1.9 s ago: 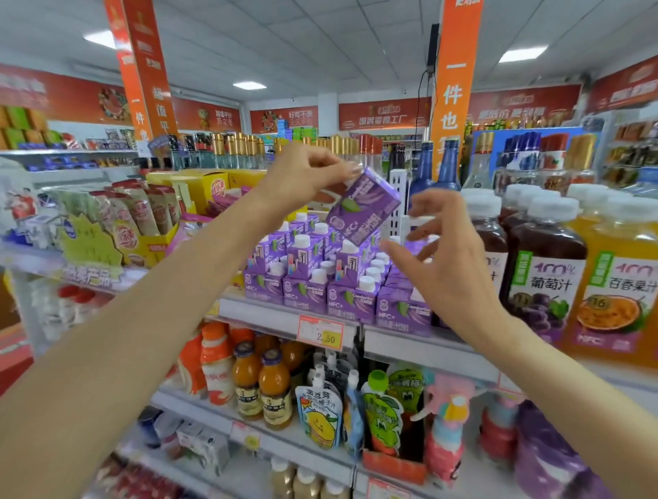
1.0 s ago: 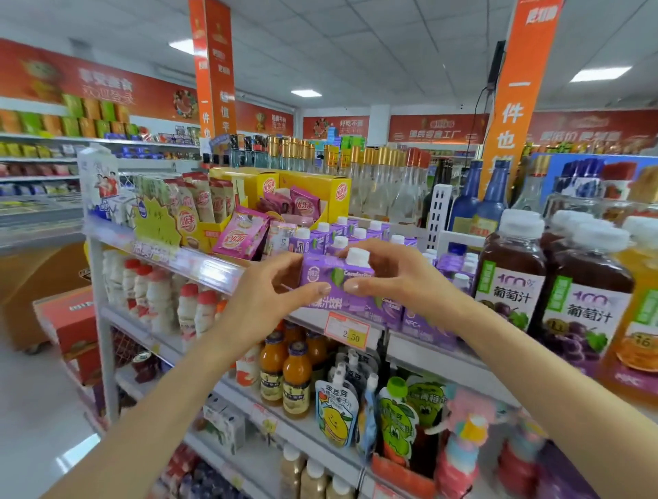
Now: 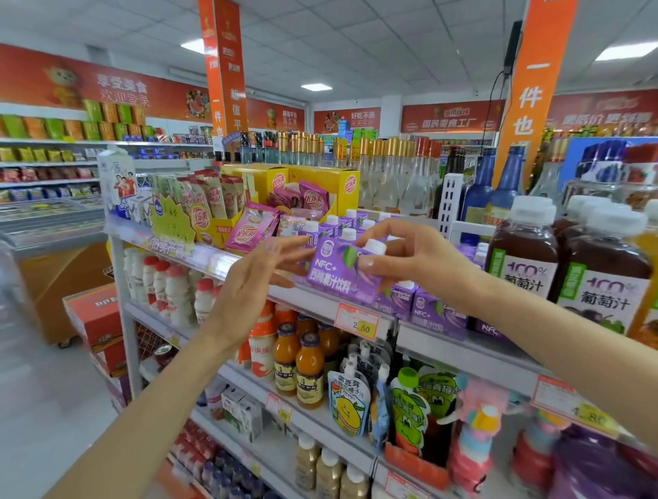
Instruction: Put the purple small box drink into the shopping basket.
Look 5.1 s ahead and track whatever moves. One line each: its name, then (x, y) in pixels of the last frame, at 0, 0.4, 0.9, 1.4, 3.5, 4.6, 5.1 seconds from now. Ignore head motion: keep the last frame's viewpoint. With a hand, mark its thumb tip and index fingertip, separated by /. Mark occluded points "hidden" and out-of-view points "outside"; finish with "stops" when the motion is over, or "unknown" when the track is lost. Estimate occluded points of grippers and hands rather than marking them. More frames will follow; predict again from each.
small purple juice carton with white cap: (345, 271) (344, 271) (356, 258) (351, 276) hidden hidden hidden
left hand: (284, 239)/(312, 236) (335, 258)/(318, 261) (332, 268)/(332, 235) (337, 283)/(328, 241) (402, 248)/(400, 229) (397, 249)/(398, 235) (397, 249)/(397, 237)
right hand: (359, 261)/(355, 249) (350, 289)/(348, 259) (366, 249)/(362, 243) (360, 260)/(353, 235) unknown

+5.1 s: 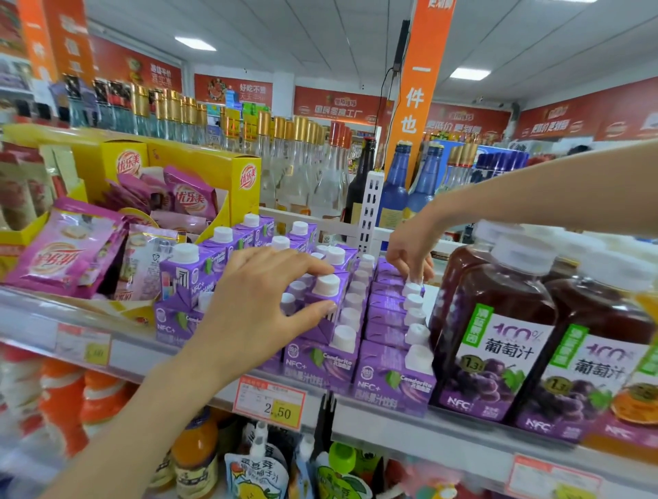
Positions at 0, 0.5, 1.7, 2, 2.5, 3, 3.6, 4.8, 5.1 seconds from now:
small purple juice carton with white cap: hidden (399, 206) (310, 339) (301, 413) (313, 437) (279, 432) (289, 403) (270, 424) (274, 412)
left hand: (338, 301)/(332, 275) (353, 281)/(338, 215) (318, 415)/(249, 287) (296, 455)/(235, 338) outside/(244, 360) (224, 433)/(205, 416) (187, 405)/(213, 427) (274, 417)/(203, 388) (216, 374)/(206, 367)

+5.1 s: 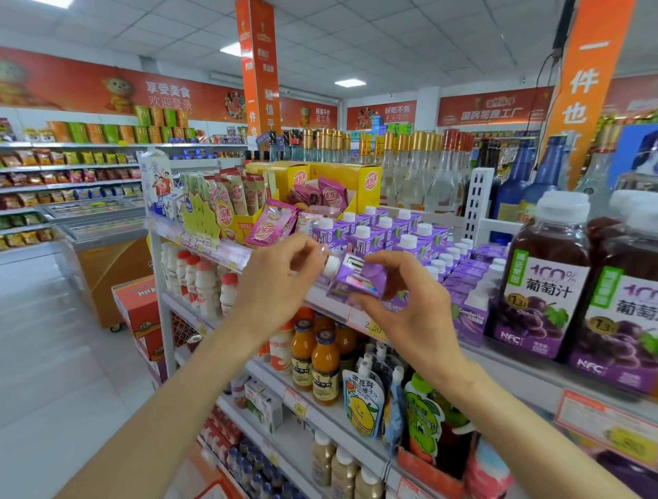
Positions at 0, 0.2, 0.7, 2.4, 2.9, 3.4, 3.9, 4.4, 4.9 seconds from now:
small purple juice carton with white cap: (356, 279) (361, 270) (434, 195) hidden hidden hidden hidden hidden hidden
small purple juice carton with white cap: hidden hidden hidden hidden (506, 213) (445, 178) (393, 266) (389, 260) (384, 254)
left hand: (330, 250)/(327, 253) (366, 302)/(357, 255) (440, 203)/(427, 186) unknown
right hand: (350, 295)/(365, 259) (359, 285)/(376, 249) (412, 297)/(415, 301) (421, 295)/(424, 305) (419, 290)/(424, 300) (423, 254)/(430, 251) (391, 267)/(397, 250) (398, 258)/(402, 244) (399, 251)/(388, 258)

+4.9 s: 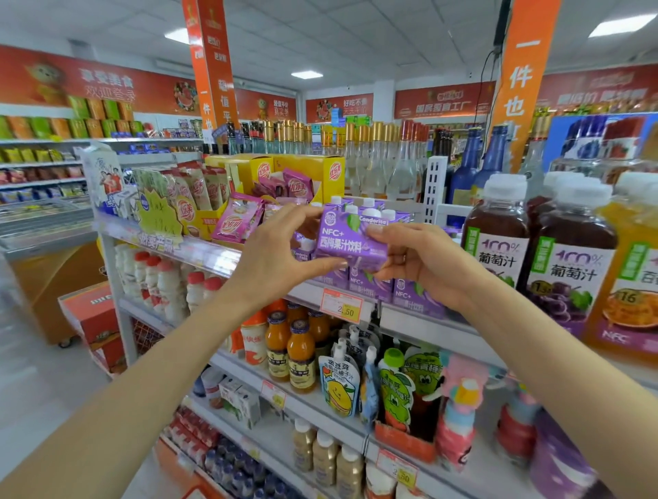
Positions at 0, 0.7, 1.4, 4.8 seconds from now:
small purple juice carton with white cap: (353, 238) (359, 256) (334, 239) hidden
left hand: (350, 258)/(329, 207) (336, 260)/(331, 234) (324, 270)/(321, 240) (383, 222)/(381, 223)
right hand: (367, 234)/(357, 241) (365, 246)/(354, 239) (343, 244)/(343, 219) unknown

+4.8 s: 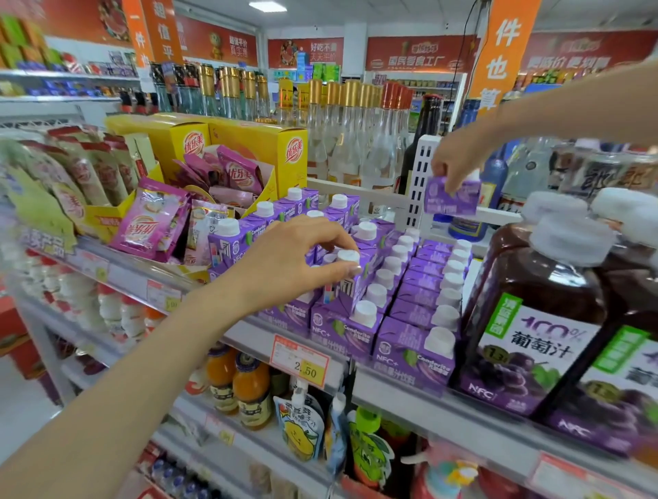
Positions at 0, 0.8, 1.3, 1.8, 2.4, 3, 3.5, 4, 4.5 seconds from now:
small purple juice carton with white cap: hidden (288, 235) (160, 430) (291, 470) (315, 452) (295, 438) (303, 414) (273, 424) (279, 448)
left hand: (364, 265)/(358, 253) (282, 278)/(276, 244) (182, 431)/(181, 404) (253, 473)/(261, 435) (280, 468)/(269, 413) (276, 453)/(248, 371) (316, 478)/(277, 366) (246, 421)/(246, 374) (221, 443)/(237, 386)

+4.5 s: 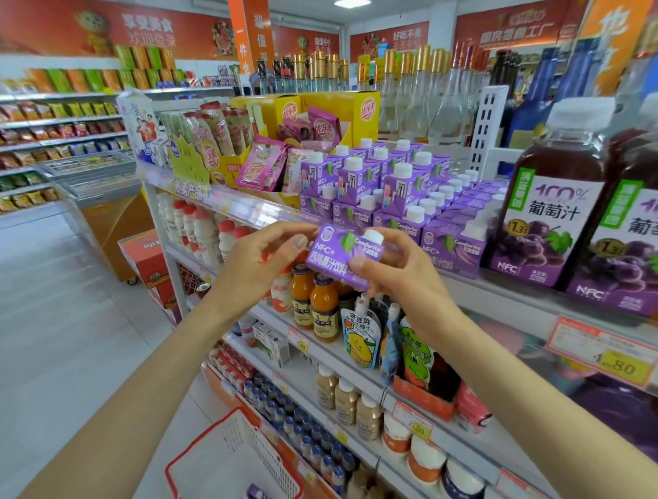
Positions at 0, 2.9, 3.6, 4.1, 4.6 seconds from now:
small purple juice carton with white cap: (344, 255) (490, 144) hidden hidden hidden
large bottle of dark grape juice: (548, 199) (548, 199) (548, 199) (546, 164) (543, 114)
left hand: (312, 236)/(321, 221) (426, 146)/(435, 148) (440, 133)/(438, 123) (531, 226)/(496, 164) (595, 175)/(481, 113)

